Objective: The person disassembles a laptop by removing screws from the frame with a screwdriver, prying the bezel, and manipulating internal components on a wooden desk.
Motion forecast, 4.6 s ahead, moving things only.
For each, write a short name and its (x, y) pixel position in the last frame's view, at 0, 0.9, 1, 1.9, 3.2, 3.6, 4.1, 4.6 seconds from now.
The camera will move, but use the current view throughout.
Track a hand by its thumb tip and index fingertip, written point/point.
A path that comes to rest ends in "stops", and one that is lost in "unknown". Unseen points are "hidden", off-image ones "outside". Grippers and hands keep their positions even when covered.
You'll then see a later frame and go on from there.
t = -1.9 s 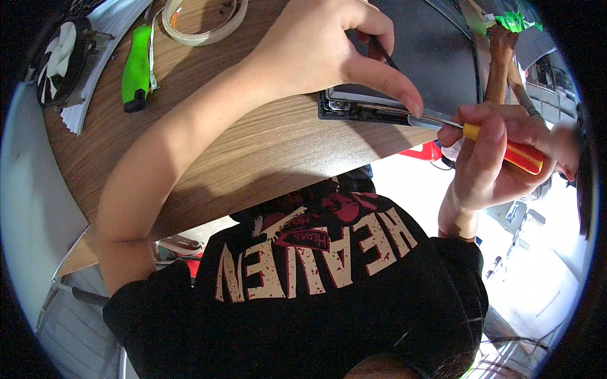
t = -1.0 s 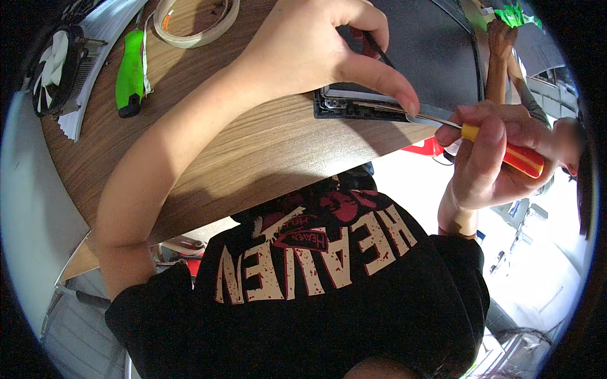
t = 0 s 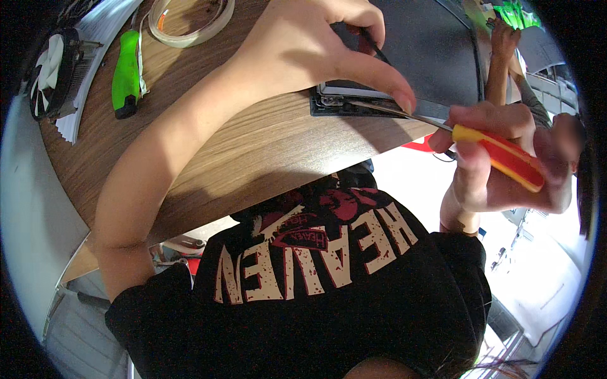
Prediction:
red and yellow screwdriver: (467, 136) (468, 138) (468, 140) (498, 145) (471, 141) (459, 142) (515, 171) (445, 136)
black laptop screen bezel: (434, 110) (426, 118) (423, 121) (388, 93) (394, 100) (395, 98) (354, 71) (395, 101)
left hand: (387, 109)/(362, 51) (382, 106)/(356, 50) (381, 103)/(357, 50) (355, 100)/(341, 53) (357, 103)/(345, 56) (355, 100)/(344, 55) (348, 94)/(340, 53) (352, 106)/(342, 59)
right hand: (512, 163)/(521, 102) (540, 236)/(480, 103) (534, 223)/(488, 101) (514, 268)/(499, 92) (496, 221)/(474, 131) (426, 198)/(464, 118) (550, 252)/(469, 131) (428, 200)/(480, 117)

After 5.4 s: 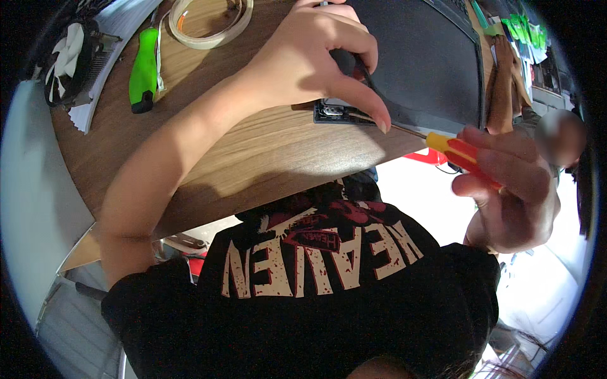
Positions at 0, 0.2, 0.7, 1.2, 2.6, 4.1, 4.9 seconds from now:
red and yellow screwdriver: (442, 145) (413, 146) (403, 152) (385, 146) (509, 135) (502, 136) (518, 188)
black laptop screen bezel: (425, 123) (422, 122) (419, 122) (420, 123) (426, 129) (438, 131) (449, 132)
left hand: (374, 133)/(358, 73) (372, 138)/(354, 79) (366, 140)/(350, 79) (363, 143)/(348, 78) (320, 146)/(316, 71) (368, 110)/(370, 87) (369, 114)/(375, 68)
right hand: (451, 197)/(470, 158) (411, 202)/(448, 149) (427, 139)/(448, 164) (378, 202)/(403, 141) (516, 138)/(496, 128) (523, 126)/(488, 122) (516, 194)/(573, 170)

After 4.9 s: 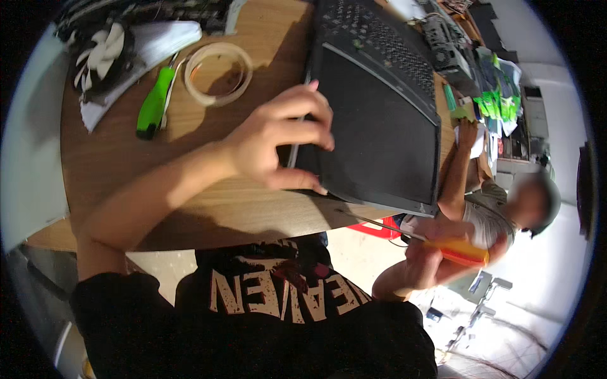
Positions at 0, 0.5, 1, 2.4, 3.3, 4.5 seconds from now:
red and yellow screwdriver: (434, 244) (395, 235) (397, 228) (341, 198) (428, 229) (412, 218)
black laptop screen bezel: (381, 204) (392, 202) (393, 202) (381, 191) (344, 192) (344, 192)
left hand: (312, 186)/(322, 150) (315, 179)/(324, 135) (314, 180)/(320, 134) (313, 182)/(312, 142) (237, 135)/(240, 110) (215, 71)/(210, 68)
right hand: (428, 248)/(502, 221) (400, 245)/(383, 217) (411, 238)/(386, 202) (322, 206)/(360, 196) (450, 226)/(440, 227) (441, 215)/(429, 216)

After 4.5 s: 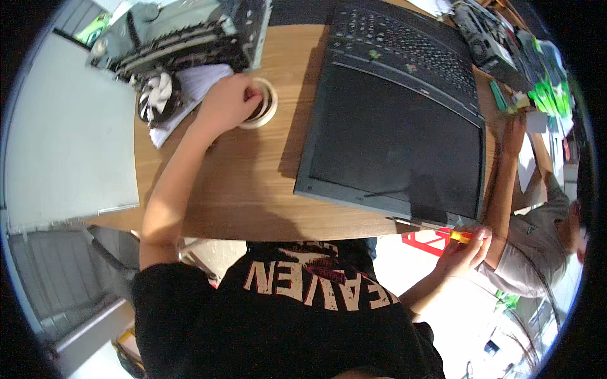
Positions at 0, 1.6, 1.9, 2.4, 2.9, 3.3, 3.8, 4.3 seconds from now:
red and yellow screwdriver: (453, 234) (488, 250) (487, 251) (488, 254) (492, 270) (481, 293) (482, 284) (495, 264)
black laptop screen bezel: (389, 206) (389, 206) (389, 206) (389, 206) (389, 206) (414, 206) (388, 200) (387, 205)
tiny black screw: hidden (458, 206) (458, 208) (457, 208) (468, 225) (473, 254) (469, 242) (482, 235)
left hand: (255, 98)/(251, 96) (462, 195)/(461, 181) (458, 196)/(459, 184) (456, 199)/(458, 191) (450, 208)/(452, 191) (448, 225)/(471, 209) (468, 224)/(487, 219) (461, 224)/(483, 219)
right hand: (483, 231)/(473, 233) (501, 253)/(505, 252) (497, 253)/(503, 256) (490, 255)/(501, 255) (496, 279)/(503, 276) (485, 303)/(490, 301) (488, 292)/(494, 291) (495, 253)/(508, 264)

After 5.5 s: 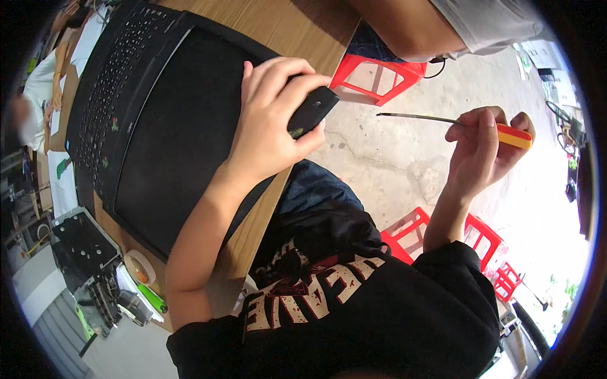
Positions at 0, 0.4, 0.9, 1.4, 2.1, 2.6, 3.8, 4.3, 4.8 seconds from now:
red and yellow screwdriver: (474, 126) (419, 107) (407, 104) (395, 103) (382, 97) (367, 74) (391, 99) (377, 96) (370, 93)
black laptop screen bezel: (264, 184) (265, 188) (263, 190) (264, 192) (262, 193) (264, 194) (269, 195) stops
tiny black screw: (379, 114) (328, 106) (323, 106) (321, 108) hidden hidden hidden hidden hidden
left hand: (314, 122)/(322, 85) (304, 130)/(295, 94) (304, 128)/(298, 93) (303, 128)/(297, 93) (300, 127)/(296, 89) (306, 129)/(300, 90) (309, 127)/(303, 89) (310, 127)/(305, 90) (308, 124)/(301, 87)
right hand: (485, 112)/(509, 114) (390, 94)/(443, 85) (375, 93)/(425, 77) (357, 97)/(401, 69) (342, 94)/(381, 59) (331, 95)/(346, 44) (320, 96)/(346, 60) (349, 130)/(347, 89) (370, 132)/(345, 98)

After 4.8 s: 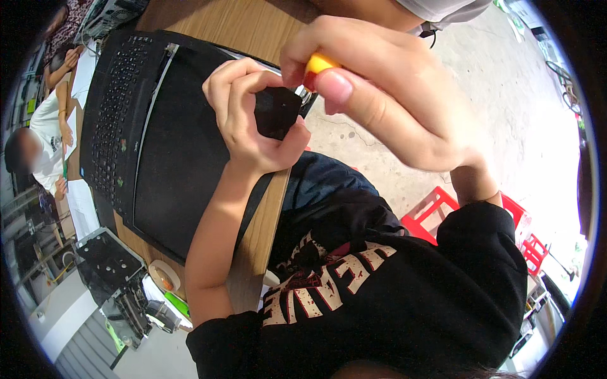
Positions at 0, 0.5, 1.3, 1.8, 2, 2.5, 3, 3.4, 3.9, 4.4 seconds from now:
red and yellow screwdriver: (318, 69) (329, 87) (344, 82) (327, 75) (353, 80) (344, 64) (304, 68) (353, 71) (340, 65) (325, 77)
right hand: (316, 101)/(304, 79) (307, 129)/(276, 104) (324, 101)/(309, 68) (320, 95)/(325, 76) (333, 108)/(339, 61) (317, 104)/(305, 61) (315, 120)/(302, 83) (325, 100)/(312, 41) (322, 84)/(345, 56) (266, 85)/(279, 58)

